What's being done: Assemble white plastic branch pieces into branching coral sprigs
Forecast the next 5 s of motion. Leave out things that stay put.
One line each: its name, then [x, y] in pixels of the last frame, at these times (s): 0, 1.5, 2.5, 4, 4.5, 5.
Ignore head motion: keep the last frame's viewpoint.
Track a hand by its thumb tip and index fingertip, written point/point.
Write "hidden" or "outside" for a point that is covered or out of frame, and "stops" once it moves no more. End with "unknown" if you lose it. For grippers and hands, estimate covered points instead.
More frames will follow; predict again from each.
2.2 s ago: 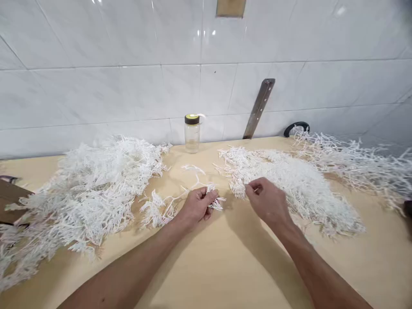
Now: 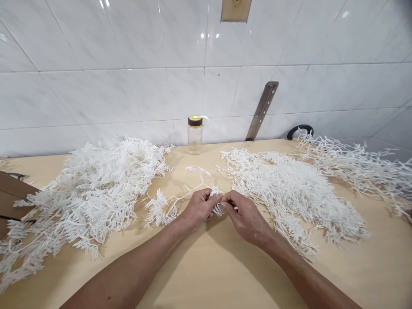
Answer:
left hand: [225, 191]/[216, 202] [224, 195]/[220, 195] [221, 197]/[222, 202] [218, 188]/[210, 196] [220, 189]/[212, 198] [223, 190]/[215, 200]
right hand: [223, 203]/[224, 209] [224, 199]/[226, 207] [223, 198]/[225, 205] [232, 198]/[231, 201] [240, 191]/[238, 194] [220, 203]/[220, 208]

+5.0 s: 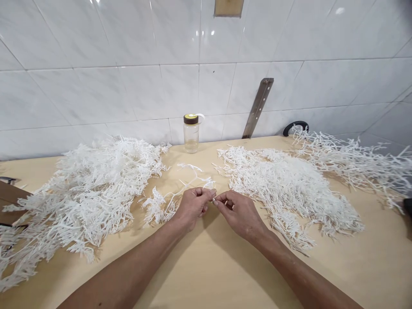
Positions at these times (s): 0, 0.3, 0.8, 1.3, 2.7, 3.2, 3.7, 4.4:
left hand: [219, 189]/[211, 199] [220, 190]/[212, 200] [219, 189]/[211, 200] [217, 189]/[210, 200] [217, 188]/[210, 198] [210, 186]/[206, 196] [215, 188]/[211, 199] [216, 193]/[212, 195]
right hand: [217, 201]/[217, 206] [217, 201]/[217, 206] [215, 201]/[216, 206] [214, 202]/[215, 207] [218, 202]/[217, 204] [205, 228]/[206, 234] [247, 189]/[243, 190] [223, 192]/[231, 204]

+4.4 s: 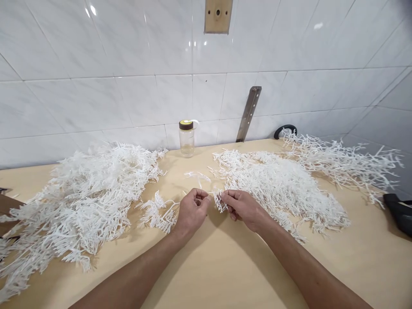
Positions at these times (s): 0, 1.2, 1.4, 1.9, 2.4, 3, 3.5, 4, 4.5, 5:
left hand: [211, 196]/[208, 198] [214, 198]/[213, 198] [210, 206]/[216, 195] [209, 203]/[215, 199] [216, 199]/[214, 202] [220, 202]/[213, 205] [224, 202]/[220, 205] [213, 194]/[213, 204] [214, 200]/[216, 205] [217, 198]/[214, 208]
right hand: [219, 194]/[226, 206] [216, 200]/[218, 203] [216, 198]/[219, 202] [218, 196]/[221, 201] [217, 200]/[221, 202] [223, 193]/[222, 199] [220, 195]/[221, 202] [222, 193]/[221, 199] [221, 192]/[219, 197] [218, 193]/[215, 199]

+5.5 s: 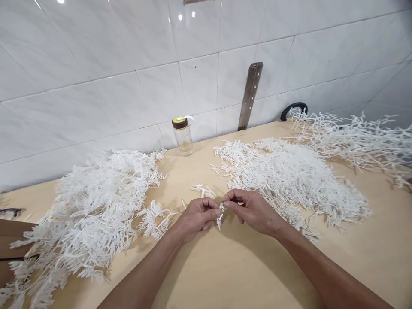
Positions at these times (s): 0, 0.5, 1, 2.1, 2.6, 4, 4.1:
left hand: [226, 210]/[218, 212] [226, 209]/[221, 219] [227, 209]/[221, 216] [228, 209]/[221, 216] [223, 203]/[221, 209] [221, 203]/[218, 212] [218, 198]/[216, 207]
right hand: [225, 203]/[222, 206] [225, 203]/[225, 208] [226, 203]/[226, 208] [228, 203]/[226, 210] [243, 187]/[241, 182] [246, 187]/[246, 191] [254, 180]/[255, 177]

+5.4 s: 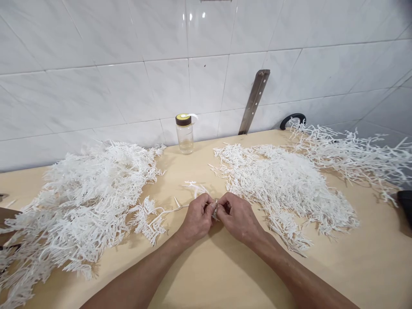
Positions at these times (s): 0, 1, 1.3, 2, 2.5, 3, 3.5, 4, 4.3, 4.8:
left hand: [218, 203]/[215, 211] [216, 196]/[213, 204] [216, 196]/[213, 204] [215, 198]/[212, 207] [215, 200]/[212, 207] [215, 200]/[209, 208] [212, 203]/[208, 210] [211, 195]/[206, 203] [213, 199]/[210, 206] [212, 202]/[209, 208]
right hand: [219, 207]/[219, 210] [219, 203]/[215, 205] [218, 205]/[216, 210] [216, 208]/[217, 215] [219, 207]/[219, 214] [218, 204]/[218, 211] [225, 204]/[225, 210] [237, 193]/[234, 190] [213, 205]/[214, 210] [216, 209]/[215, 214]

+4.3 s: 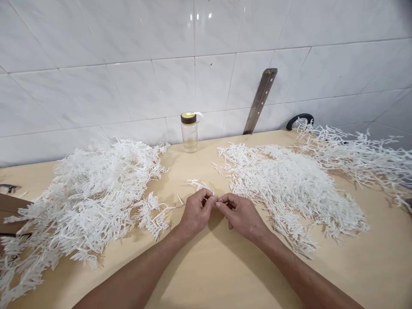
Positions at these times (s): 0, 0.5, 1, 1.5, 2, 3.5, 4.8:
left hand: [216, 196]/[213, 204] [216, 199]/[212, 206] [215, 198]/[212, 205] [212, 193]/[209, 201] [214, 192]/[211, 200] [209, 191]/[207, 198] [209, 204]/[220, 202]
right hand: [216, 202]/[217, 207] [219, 207]/[218, 212] [221, 207]/[222, 210] [245, 188]/[247, 185] [219, 205]/[217, 204] [213, 219]/[212, 222] [256, 184]/[255, 181]

